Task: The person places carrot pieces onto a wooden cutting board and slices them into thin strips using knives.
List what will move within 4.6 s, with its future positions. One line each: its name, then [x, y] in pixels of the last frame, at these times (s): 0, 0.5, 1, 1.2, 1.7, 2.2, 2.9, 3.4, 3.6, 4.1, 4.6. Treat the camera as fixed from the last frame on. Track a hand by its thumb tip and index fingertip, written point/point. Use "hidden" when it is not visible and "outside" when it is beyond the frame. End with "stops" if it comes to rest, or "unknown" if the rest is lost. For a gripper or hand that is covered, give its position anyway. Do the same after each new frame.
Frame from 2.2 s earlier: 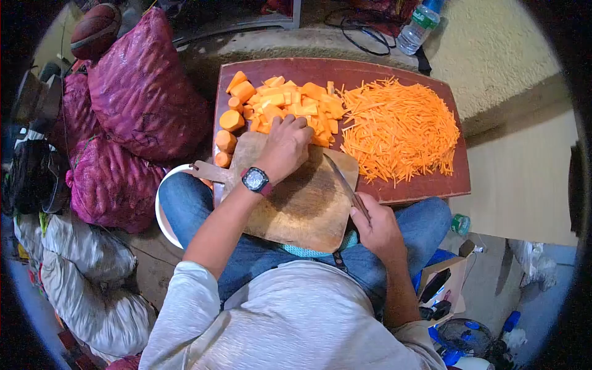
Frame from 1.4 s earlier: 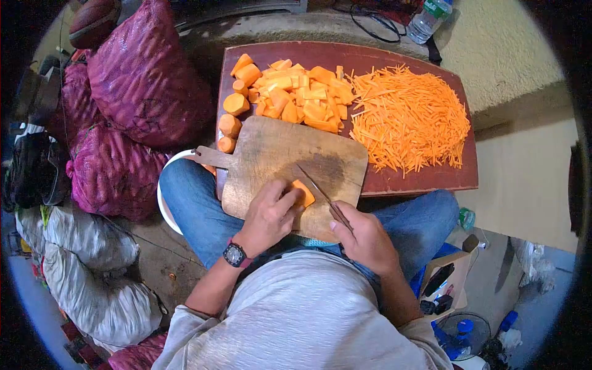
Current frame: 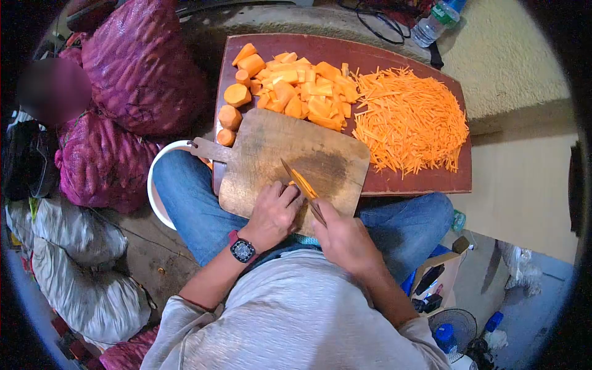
cleaver with striped blade and wooden handle: [302, 188] [305, 197] [302, 197] [302, 196] [302, 200] [293, 193] [285, 182] [307, 173] stops
carrot slab: [298, 185] [299, 187] [300, 190] [301, 188] [300, 191] [299, 188] [300, 185] [304, 196] stops
left hand: [294, 217]/[301, 198] [291, 221]/[301, 195] [291, 216]/[301, 196] [289, 217]/[301, 196] [290, 217]/[298, 199] [290, 219]/[297, 198] [290, 217]/[297, 199] [294, 204]/[301, 198] [297, 202]/[302, 197] stops
right hand: [315, 222]/[318, 206] [319, 232]/[321, 216] [315, 232]/[317, 215] [317, 232]/[319, 216] [314, 236]/[316, 217] [309, 228]/[311, 210] [310, 224]/[314, 199] [330, 223]/[336, 201] [407, 266]/[403, 271] [380, 306]/[377, 307] [388, 296]/[385, 293]

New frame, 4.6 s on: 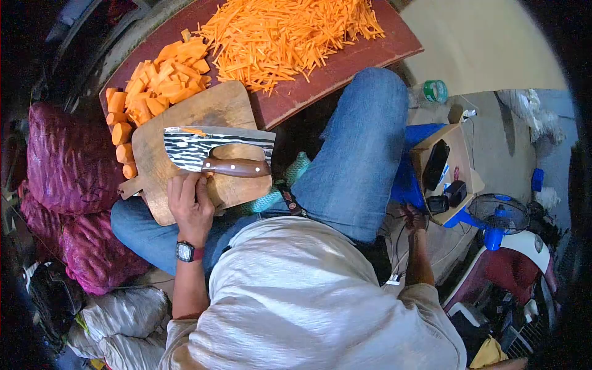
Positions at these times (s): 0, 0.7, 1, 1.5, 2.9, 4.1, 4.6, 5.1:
cleaver with striped blade and wooden handle: [211, 148] [211, 148] [211, 148] [211, 148] [209, 177] [256, 59] [255, 78] [273, 15]
carrot slab: [205, 175] [207, 174] [208, 174] [206, 174] [194, 168] hidden hidden hidden
left hand: [200, 179]/[200, 174] [200, 179]/[201, 174] [200, 179]/[200, 173] [199, 180]/[197, 175] [203, 191]/[195, 182] [185, 178]/[180, 177] stops
right hand: [408, 206]/[404, 204] [416, 186]/[413, 179] [413, 181]/[411, 177] [425, 205]/[424, 201] [223, 208]/[209, 183] [274, 76]/[266, 56] [272, 92]/[263, 78] [283, 20]/[278, 10]

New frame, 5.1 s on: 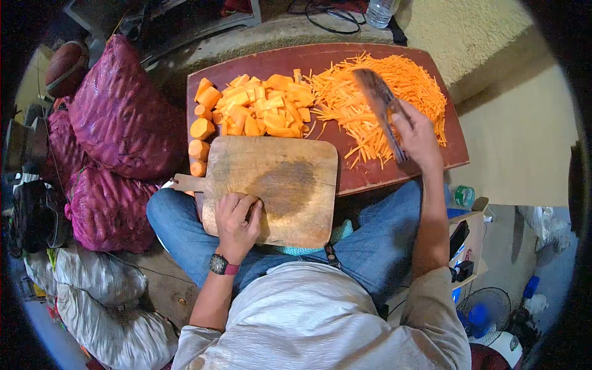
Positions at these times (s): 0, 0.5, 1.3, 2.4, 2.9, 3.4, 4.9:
cleaver with striped blade and wooden handle: [377, 100] [364, 104] [385, 95] [386, 75] [366, 89] [363, 115] [341, 115]
left hand: [258, 204]/[255, 201] [258, 204]/[256, 200] [258, 204]/[256, 200] [258, 204]/[255, 202] [330, 103]/[324, 95] [365, 103]/[356, 83] [250, 90]/[240, 77]
right hand: [392, 116]/[388, 103] [384, 123]/[376, 109] [397, 122]/[400, 104] [392, 102]/[396, 90] [385, 125]/[378, 102] [375, 136]/[367, 116] [364, 138]/[362, 127]

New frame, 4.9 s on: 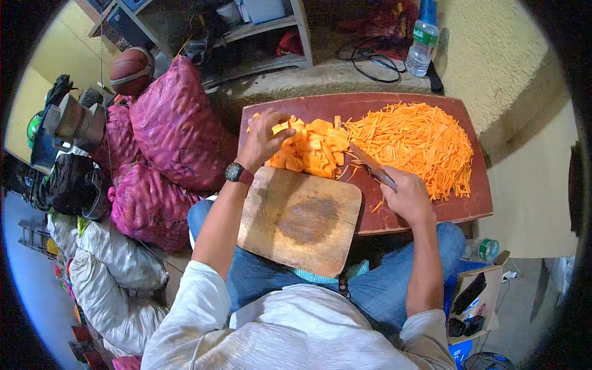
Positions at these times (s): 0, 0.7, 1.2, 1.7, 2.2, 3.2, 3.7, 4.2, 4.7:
cleaver with striped blade and wooden handle: [368, 162] [339, 210] [313, 226] [317, 231] [315, 231] [306, 225] [299, 219] [296, 218] [302, 224]
carrot slab: [280, 128] [312, 219] [313, 231] [312, 228] [312, 230] [309, 225] [303, 216] stops
left hand: [293, 132]/[286, 119] [309, 239]/[310, 219] [302, 245]/[308, 227] [303, 242]/[308, 228] [303, 242]/[309, 227] [300, 242]/[308, 229] [301, 241]/[308, 228] stops
right hand: [385, 184]/[384, 174] [354, 242]/[358, 221] [326, 259]/[330, 236] [330, 269]/[333, 248] [328, 268]/[329, 248] [320, 257]/[323, 243] [312, 247]/[314, 234] [311, 245]/[311, 229] [317, 255]/[316, 239]

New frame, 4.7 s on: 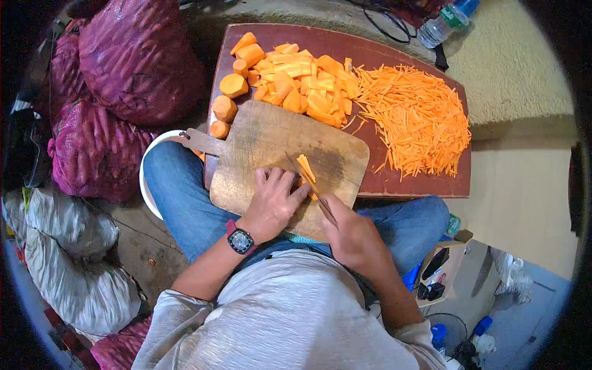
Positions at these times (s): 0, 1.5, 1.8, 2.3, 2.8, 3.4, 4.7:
right hand: [327, 223]/[324, 202] [323, 217]/[322, 196] [330, 229]/[329, 208] [319, 218]/[318, 195] [323, 222]/[322, 199] [317, 213]/[316, 191] [317, 216]/[316, 193]

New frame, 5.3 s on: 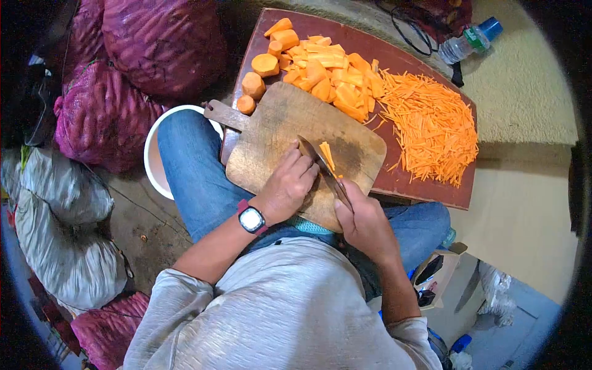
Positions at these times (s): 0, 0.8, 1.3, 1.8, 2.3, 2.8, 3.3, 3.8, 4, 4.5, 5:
cleaver with striped blade and wooden handle: [323, 168] [333, 175] [421, 150] [408, 157] [403, 153] [403, 148] [405, 147] [396, 153] [369, 188] [340, 183] [335, 177]
small carrot piece: hidden hidden hidden hidden hidden hidden [376, 89] [332, 167] [327, 168] [328, 166] [325, 163]
left hand: [309, 182]/[318, 166] [296, 153]/[297, 150] [299, 155]/[299, 153] [301, 154]/[301, 152] [400, 128]/[407, 107] [402, 101]/[409, 89] [374, 101]/[379, 84] [326, 178]/[331, 157] [323, 182]/[327, 167] [317, 187]/[324, 173] [314, 187]/[324, 169]
right hand: [339, 205]/[340, 184] [351, 217]/[353, 195] [424, 174]/[425, 164] [405, 179]/[409, 164] [399, 183]/[407, 164] [401, 181]/[408, 162] [400, 177]/[410, 158] [395, 189]/[406, 169] [370, 212]/[375, 185] [354, 229]/[357, 202] [348, 215]/[348, 195]

